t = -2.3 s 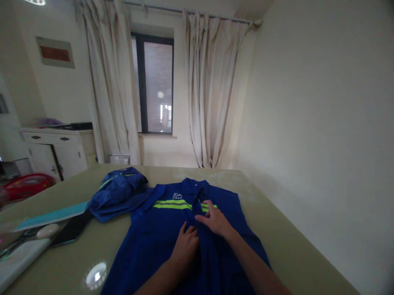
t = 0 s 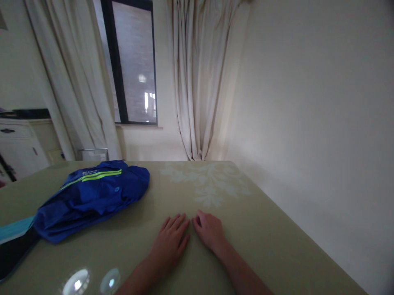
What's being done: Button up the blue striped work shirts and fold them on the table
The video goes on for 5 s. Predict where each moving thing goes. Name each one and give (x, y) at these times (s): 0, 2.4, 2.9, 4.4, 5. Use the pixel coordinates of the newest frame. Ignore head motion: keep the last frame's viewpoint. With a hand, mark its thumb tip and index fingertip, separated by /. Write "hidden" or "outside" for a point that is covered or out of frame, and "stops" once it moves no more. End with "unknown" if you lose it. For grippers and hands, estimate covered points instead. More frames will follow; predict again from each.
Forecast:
blue work shirt with double neon stripes: (108, 185) (188, 214) (177, 216) (184, 199) (171, 227)
left hand: (188, 235)/(191, 221) (185, 256)/(190, 221) (151, 207)/(146, 196) (183, 236)/(173, 203) unknown

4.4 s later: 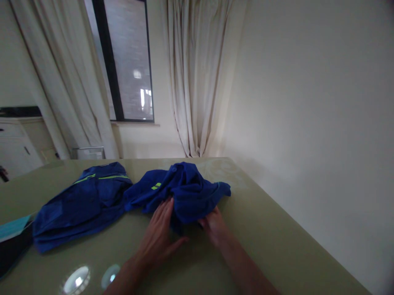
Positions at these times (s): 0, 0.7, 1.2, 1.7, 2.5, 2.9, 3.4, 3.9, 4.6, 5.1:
blue work shirt with double neon stripes: (182, 195) (169, 222) (187, 225) (182, 219) (181, 206) (178, 202) (178, 202) (178, 202) (174, 204) (176, 209)
right hand: (198, 206)/(196, 208) (212, 195)/(205, 192) unknown

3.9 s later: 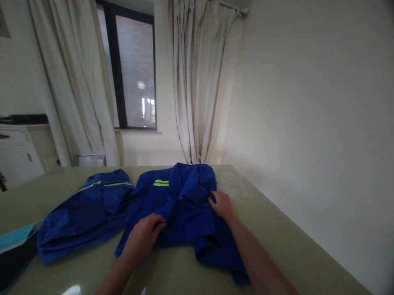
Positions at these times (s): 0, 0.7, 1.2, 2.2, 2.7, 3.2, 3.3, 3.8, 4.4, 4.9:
blue work shirt with double neon stripes: (183, 210) (179, 212) (181, 217) (195, 217) (176, 218) (177, 217) (177, 216) (176, 214) (187, 216) (181, 211)
left hand: (163, 221)/(165, 225) (193, 246)/(198, 232) (181, 239)/(182, 234) (195, 251)/(199, 230) (187, 246)/(196, 236) (193, 251)/(203, 240) (193, 251)/(204, 241) (186, 246)/(198, 239) (184, 244)/(183, 221) (168, 225)/(168, 212)
right hand: (209, 197)/(209, 192) (209, 195)/(210, 192) (221, 202)/(224, 200) (279, 224)/(271, 215) (193, 258)/(193, 234) (197, 187)/(200, 187) (198, 183)/(201, 184) (188, 189)/(187, 183) (207, 214)/(205, 204) (198, 224)/(200, 215)

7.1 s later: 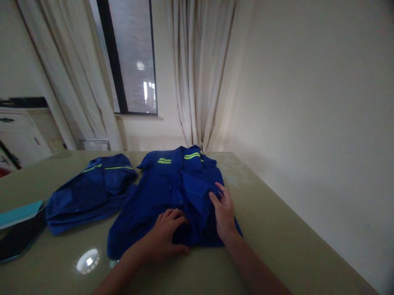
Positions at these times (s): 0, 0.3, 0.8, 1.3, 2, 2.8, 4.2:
blue work shirt with double neon stripes: (177, 197) (178, 198) (179, 196) (184, 202) (185, 195) stops
left hand: (185, 247)/(190, 222) (189, 237)/(191, 223) (159, 191)/(166, 196) (201, 270)/(210, 249) (178, 208)/(184, 207) (183, 214)/(187, 213) (188, 222)/(185, 220)
right hand: (212, 191)/(216, 183) (221, 189)/(223, 188) (220, 189)/(218, 189) unknown

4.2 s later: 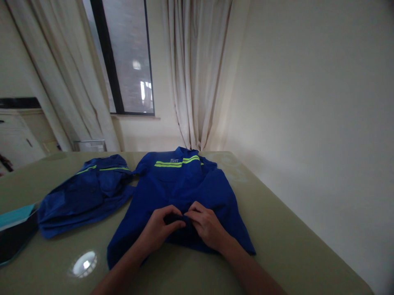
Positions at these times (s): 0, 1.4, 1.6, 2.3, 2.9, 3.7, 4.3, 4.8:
blue work shirt with double neon stripes: (182, 197) (180, 188) stops
left hand: (185, 222)/(182, 220) (176, 196)/(177, 195) (177, 198)/(176, 198) (180, 201)/(181, 201) (180, 201)/(182, 202) (181, 202)/(180, 206) (181, 204)/(180, 201) (181, 204)/(180, 202)
right hand: (190, 218)/(181, 220) (184, 198)/(181, 196) (182, 204)/(183, 200) (183, 201)/(184, 200) (184, 202)/(183, 203) stops

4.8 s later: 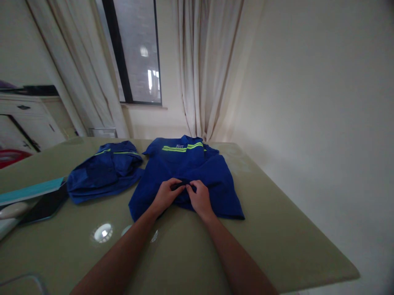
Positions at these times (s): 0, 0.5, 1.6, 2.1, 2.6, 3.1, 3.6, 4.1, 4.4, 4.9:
left hand: (185, 186)/(185, 185) (185, 187)/(183, 186) (185, 188)/(184, 190) (187, 192)/(185, 191) (184, 190)/(183, 191) (187, 195)/(183, 195) (186, 186)/(182, 194) (186, 190)/(187, 174) (185, 188)/(181, 174) (184, 211)/(188, 217)
right hand: (188, 185)/(186, 186) (188, 185)/(185, 185) (187, 184)/(187, 185) (187, 187)/(185, 185) (185, 189)/(187, 188) (187, 187)/(190, 191) (186, 183)/(190, 191) (183, 190)/(187, 184) (190, 192)/(187, 186) (193, 193)/(193, 190)

